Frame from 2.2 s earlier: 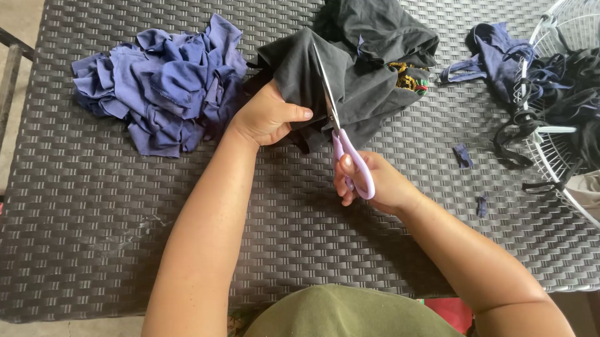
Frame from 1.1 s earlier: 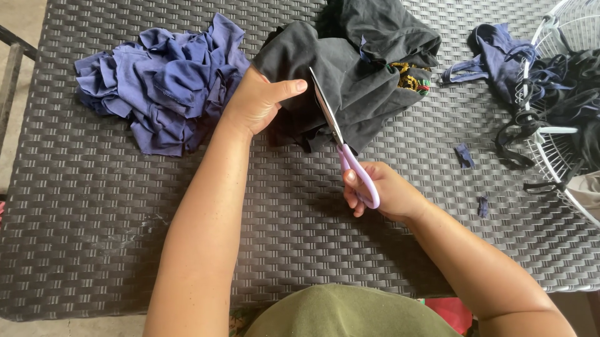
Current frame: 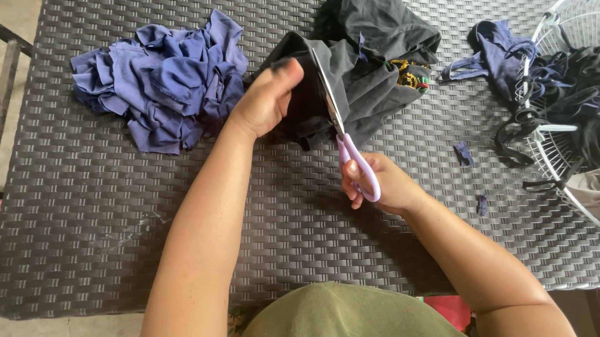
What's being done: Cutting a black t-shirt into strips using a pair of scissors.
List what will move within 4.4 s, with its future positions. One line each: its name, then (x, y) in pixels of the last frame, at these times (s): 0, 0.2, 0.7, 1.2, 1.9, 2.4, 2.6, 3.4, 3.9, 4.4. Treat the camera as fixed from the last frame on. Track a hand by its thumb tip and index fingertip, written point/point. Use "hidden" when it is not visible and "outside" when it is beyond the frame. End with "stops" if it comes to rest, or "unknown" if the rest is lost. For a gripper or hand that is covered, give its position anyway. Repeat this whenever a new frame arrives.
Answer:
lilac-handled scissors: (341, 134) (342, 136) (341, 133) (344, 135) (349, 126) (361, 114) (396, 91) (484, 12) (383, 71) (394, 52)
black t-shirt with gold logo: (370, 66) (370, 66) (372, 65) (374, 66) (379, 64) (368, 69) (368, 69) (415, 50) (357, 36) (368, 37)
cut strip of black fabric: hidden hidden hidden hidden (300, 76) (293, 82) (274, 110) (192, 71) stops
left hand: (297, 66)/(316, 70) (262, 39)/(288, 43) (307, 73)/(299, 36) (309, 88)/(303, 39) (324, 109)/(317, 38) (317, 106)/(328, 65) (278, 113)/(255, 97) (365, 127)/(342, 82) outside (294, 81)/(276, 56)
right hand: (348, 162)/(347, 179) (349, 163)/(346, 180) (347, 162)/(344, 178) (360, 159)/(353, 181) (365, 154)/(348, 172) (361, 147)/(351, 160) (360, 138)/(375, 123) outside (382, 94)/(389, 83) (380, 92)/(401, 78)

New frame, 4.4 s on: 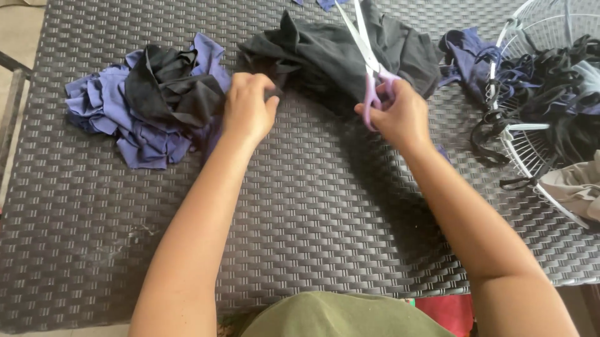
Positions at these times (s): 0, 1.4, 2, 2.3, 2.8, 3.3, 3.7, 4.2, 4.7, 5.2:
lilac-handled scissors: (374, 67) (458, 87) (451, 80) (364, 115) (360, 143) (388, 87) (303, 129) (292, 133) (345, 130) (335, 160)
black t-shirt with gold logo: (342, 56) (344, 56) (343, 58) (339, 64) (339, 71) (330, 74) (342, 72) (339, 70) (334, 61) (340, 53)
left hand: (281, 99)/(263, 77) (280, 81)/(279, 84) (340, 116)/(334, 114) (336, 150)/(337, 146) (293, 105)/(302, 113) (262, 84)/(260, 94) (264, 63)/(264, 69) (279, 89)/(266, 100) (300, 107)/(306, 96) (293, 78)/(307, 82)
right hand: (364, 105)/(383, 91) (428, 104)/(445, 87) (399, 121)/(415, 102) (352, 154)/(352, 137) (351, 175)/(354, 164) (383, 120)/(397, 107) (313, 142)/(315, 130) (305, 148)/(310, 142) (346, 157)/(332, 166) (344, 182)/(324, 199)

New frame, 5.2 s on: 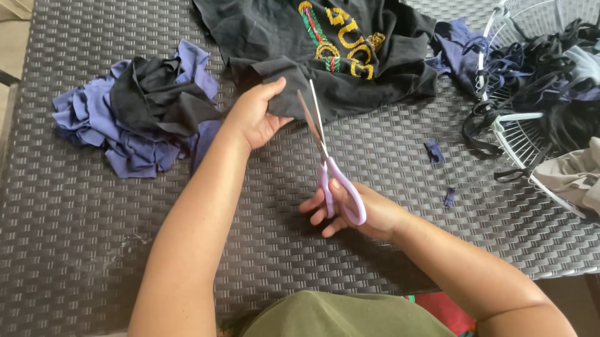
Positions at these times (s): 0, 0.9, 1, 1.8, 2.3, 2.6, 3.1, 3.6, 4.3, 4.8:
lilac-handled scissors: (325, 157) (325, 165) (324, 165) stops
black t-shirt with gold logo: (323, 51) (325, 59) (325, 58) (329, 62) stops
left hand: (280, 79)/(295, 82) (293, 113)/(295, 86) (276, 100)/(283, 93) (288, 116)/(297, 102) (259, 87)/(290, 88) (298, 132)/(287, 83) (295, 134)/(281, 78) (279, 103)/(283, 96) (295, 129)/(287, 95) (281, 106)/(296, 105)
right hand: (336, 179)/(317, 197) (332, 185)/(321, 210) (332, 187)/(321, 212) (332, 190)/(326, 212) (331, 190)/(326, 215) (332, 189)/(327, 212) (334, 190)/(327, 214) (330, 192)/(327, 216) (330, 189)/(325, 211) (328, 191)/(325, 216)

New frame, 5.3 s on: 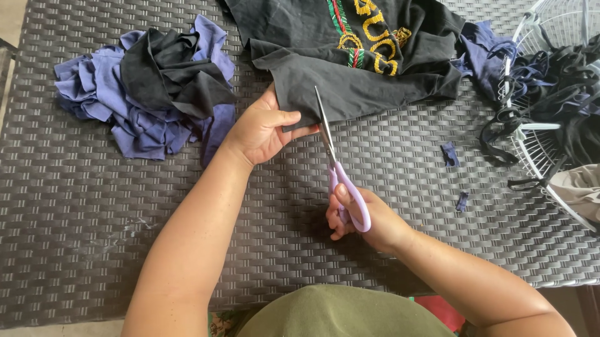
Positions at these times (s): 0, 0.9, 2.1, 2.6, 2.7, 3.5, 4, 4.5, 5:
lilac-handled scissors: (335, 162) (334, 163) (330, 71) (333, 63) (333, 60) (318, 80) (334, 73) (325, 54) (343, 128)
left hand: (296, 113)/(305, 75) (292, 121)/(299, 72) (321, 114)/(315, 100) (308, 108)/(308, 91) (307, 109)/(308, 88) (310, 107)/(310, 88) (308, 105)/(310, 86) (336, 133)/(321, 115) (274, 61)/(311, 69)
right hand: (339, 184)/(332, 208) (340, 188)/(338, 212) (317, 110)/(325, 107) (318, 100)/(321, 103) (322, 100)/(324, 100) (310, 113)/(316, 114) (318, 110)/(322, 114) (316, 101)/(321, 104) (361, 153)/(340, 172)

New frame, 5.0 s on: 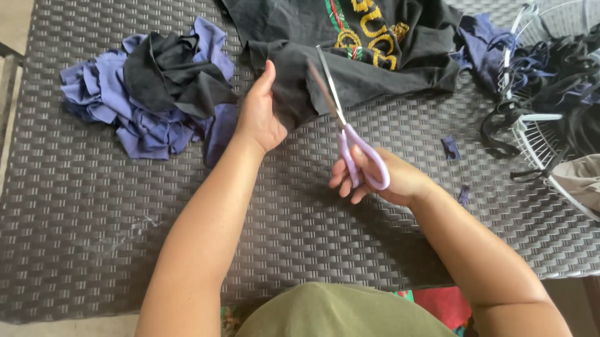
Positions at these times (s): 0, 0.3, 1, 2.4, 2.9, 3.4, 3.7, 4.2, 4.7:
lilac-handled scissors: (342, 124) (337, 143) (340, 144) (334, 150) (335, 151) (335, 152) (336, 150) (337, 147) (332, 155)
black t-shirt with gold logo: (349, 49) (349, 47) (347, 51) (346, 53) (344, 55) (345, 55) (344, 54) (346, 54) (339, 58)
left hand: (271, 60)/(309, 65) (264, 60)/(300, 61) (269, 71)/(313, 82) (279, 70)/(304, 74) (276, 66)/(306, 75) (269, 65)/(306, 72) (273, 69)/(310, 73) (255, 65)/(304, 70) (255, 52)/(294, 48)
right hand: (361, 148)/(341, 167) (349, 164)/(333, 188) (349, 168)/(333, 188) (338, 178)/(336, 198) (338, 179)/(338, 198) (337, 180)/(336, 199) (340, 178)/(338, 198) (342, 175)/(340, 195) (336, 185)/(336, 203)

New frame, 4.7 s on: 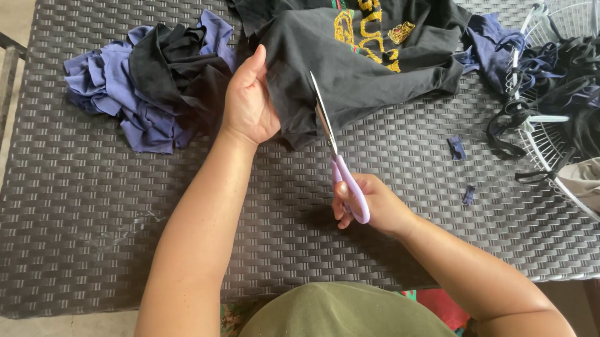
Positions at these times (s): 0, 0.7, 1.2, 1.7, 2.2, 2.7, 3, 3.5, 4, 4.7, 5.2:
lilac-handled scissors: (336, 154) (342, 144) (322, 179) (328, 166) (330, 158) (333, 152) (332, 157) (337, 138) (337, 125) (336, 115) (325, 137)
black t-shirt with gold logo: (349, 56) (350, 58) (330, 63) (334, 67) (336, 67) (340, 68) (341, 69) (343, 67) stops
left hand: (263, 46)/(303, 43) (311, 103)/(299, 38) (291, 85)/(306, 80) (284, 77)/(310, 65) (284, 77)/(319, 67) (294, 84)/(319, 82) (251, 42)/(297, 45) (289, 61)/(300, 41) (295, 77)/(303, 40) (302, 95)/(311, 52) (259, 43)/(293, 41)
right hand: (339, 184)/(339, 202) (344, 171)/(336, 191) (333, 208)/(335, 218) (335, 196)/(329, 210) (332, 187)/(332, 208) (338, 181)/(341, 202) (337, 187)/(336, 206) (340, 169)/(335, 187) (342, 148)/(336, 172) (338, 142)/(335, 164) (329, 165)/(328, 183)

